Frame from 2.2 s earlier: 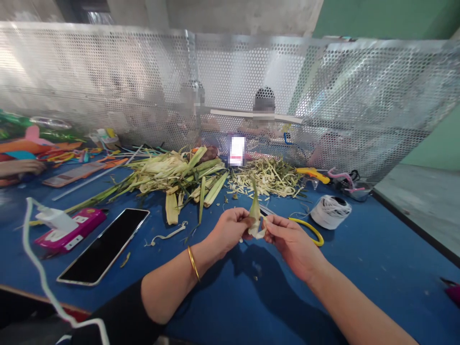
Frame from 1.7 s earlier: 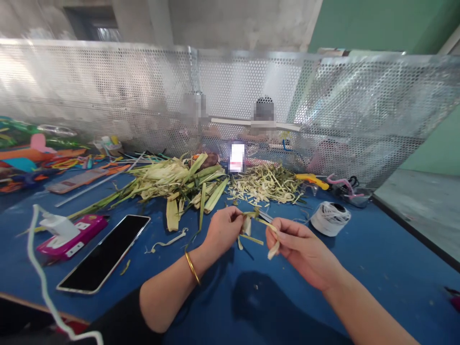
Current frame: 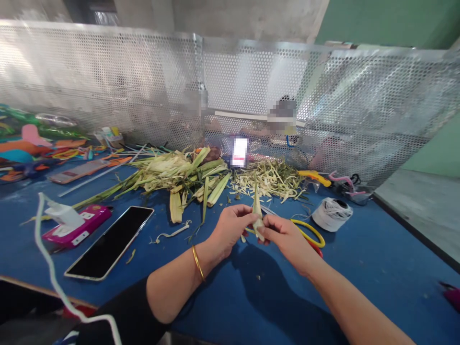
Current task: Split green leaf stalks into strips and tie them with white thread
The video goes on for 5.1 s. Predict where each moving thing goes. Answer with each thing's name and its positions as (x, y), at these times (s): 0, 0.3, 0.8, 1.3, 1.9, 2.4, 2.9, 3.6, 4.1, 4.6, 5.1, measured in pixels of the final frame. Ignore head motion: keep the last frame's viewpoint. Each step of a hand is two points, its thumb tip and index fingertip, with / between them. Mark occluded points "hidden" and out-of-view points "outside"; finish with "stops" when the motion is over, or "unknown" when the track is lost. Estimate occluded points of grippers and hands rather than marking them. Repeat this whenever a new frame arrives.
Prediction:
pale green leaf strip: (257, 213) (253, 225) (269, 201) (279, 203) (263, 188) (256, 181) (261, 185) (262, 188) (262, 187) (264, 183) (290, 204)
scissors with red and yellow handles: (295, 228) (295, 228) (295, 228) (295, 228) (290, 225) (295, 209) (291, 219) (291, 219) (291, 219) (286, 220) (297, 230)
left hand: (260, 216)/(258, 222) (247, 202)/(246, 210) (233, 191)/(234, 198) (265, 194)/(274, 187) (261, 190)/(253, 201) (255, 183)/(252, 187) (262, 185)/(257, 190) (266, 186)/(257, 194) (266, 187)/(258, 193) (264, 184)/(263, 184) (293, 209)/(290, 212)
right hand: (255, 227)/(262, 237) (257, 244)/(262, 251) (281, 207)/(283, 212) (295, 205)/(291, 208) (304, 238)/(289, 220) (283, 216)/(280, 204) (276, 220)/(275, 208) (277, 217)/(275, 208) (276, 218)/(274, 209) (288, 225)/(287, 220) (290, 204)/(286, 210)

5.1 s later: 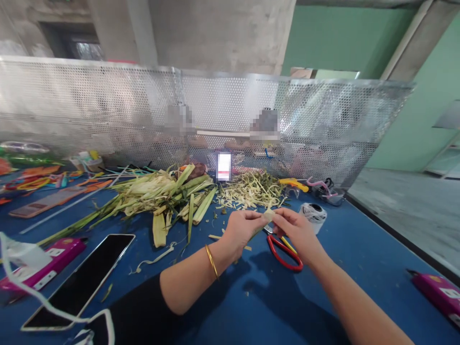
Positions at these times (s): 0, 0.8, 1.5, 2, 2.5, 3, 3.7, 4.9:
pale green leaf strip: (269, 215) (275, 209) (266, 206) (254, 215) (237, 200) (233, 197) hidden (248, 220)
scissors with red and yellow handles: (277, 242) (277, 242) (277, 242) (277, 242) (274, 236) (268, 223) (269, 228) (272, 252)
left hand: (271, 220)/(270, 222) (258, 207)/(257, 213) (248, 196)/(241, 193) (249, 209)/(254, 212) (238, 197)/(236, 206) (232, 195)/(232, 204) unknown
right hand: (269, 214)/(267, 220) (289, 204)/(288, 209) (276, 212)/(278, 218) (258, 224)/(256, 236) (289, 245)/(278, 232) (260, 231)/(262, 222) (259, 227)/(260, 231) (256, 232)/(257, 236)

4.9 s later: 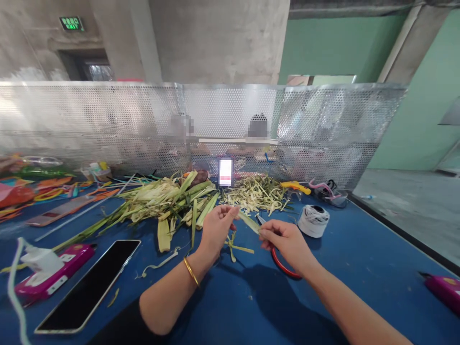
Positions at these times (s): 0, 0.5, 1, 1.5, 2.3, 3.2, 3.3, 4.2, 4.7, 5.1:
pale green leaf strip: (249, 221) (244, 222) (247, 225) (250, 221) (258, 218) (264, 223) (263, 225) (253, 217) (256, 218) (257, 217)
left hand: (243, 210)/(241, 216) (249, 222)/(245, 237) (253, 224)/(246, 241) (260, 237)/(252, 239) (257, 234)/(257, 234) (261, 239)/(259, 243) (260, 239)/(258, 242) (257, 232)/(253, 234) (259, 232)/(258, 234) (262, 233)/(257, 235)
right hand: (257, 233)/(259, 238) (257, 232)/(254, 232) (261, 243)/(251, 242) (259, 242)/(254, 244) (258, 235)/(263, 236) (257, 232)/(264, 238) (260, 229)/(264, 238) (259, 235)/(257, 240) (261, 234)/(263, 232) (259, 234)/(263, 228)

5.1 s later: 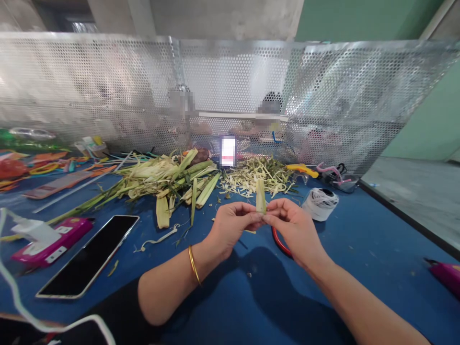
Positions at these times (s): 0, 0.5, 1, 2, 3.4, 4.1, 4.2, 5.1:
pale green leaf strip: (261, 198) (258, 200) (251, 196) (249, 195) (254, 200) (259, 199) (260, 199) (255, 202)
left hand: (265, 215)/(259, 217) (263, 216)/(256, 213) (259, 210)/(252, 213) (255, 209)/(250, 212) (261, 216)/(255, 220) (261, 211)/(260, 219) (262, 213)/(261, 218) (259, 213)/(252, 222)
right hand: (261, 215)/(267, 210) (266, 206)/(263, 206) (271, 206)/(274, 217) (297, 192)/(293, 187) (268, 216)/(259, 221) (263, 214)/(262, 219) (264, 214)/(263, 219) (264, 218)/(257, 218)

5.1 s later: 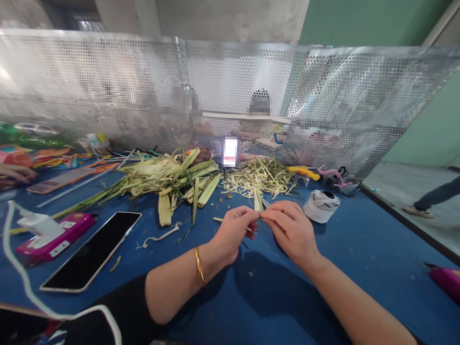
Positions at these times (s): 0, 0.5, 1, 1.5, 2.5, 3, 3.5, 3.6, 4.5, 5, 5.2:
pale green leaf strip: (258, 201) (260, 200) (260, 201) (257, 203) (263, 204) (265, 208) (259, 203) (258, 203) (260, 203) stops
left hand: (261, 212)/(255, 221) (263, 211)/(260, 218) (263, 212)/(262, 219) (264, 212)/(260, 218) (266, 215)/(263, 221) (264, 217)/(262, 223) (264, 215)/(257, 219) (265, 215)/(258, 216) (261, 209)/(259, 220) (262, 211)/(260, 216) (262, 212)/(262, 215)
right hand: (267, 217)/(259, 218) (265, 215)/(264, 219) (264, 214)/(268, 213) (265, 215)/(263, 218) (263, 216)/(267, 210) (272, 206)/(269, 213) (265, 216)/(260, 220) (265, 216)/(261, 220) (263, 216)/(262, 218) (264, 214)/(262, 219) (264, 213)/(266, 217)

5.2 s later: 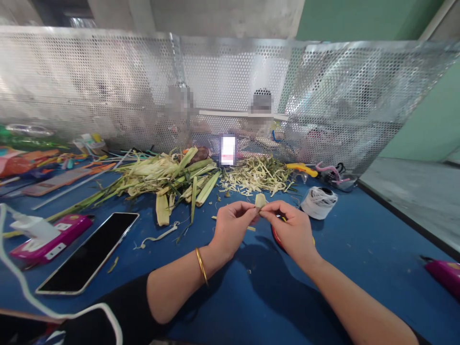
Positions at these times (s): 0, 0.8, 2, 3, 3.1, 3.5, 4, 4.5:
pale green leaf strip: (260, 201) (257, 205) (255, 207) (258, 209) stops
right hand: (262, 210)/(263, 214) (263, 213)/(260, 216) (263, 213)/(259, 215) (264, 215)/(260, 212) (265, 213)/(260, 213) (264, 210)/(268, 205) (263, 211)/(263, 208) (262, 212)/(260, 207)

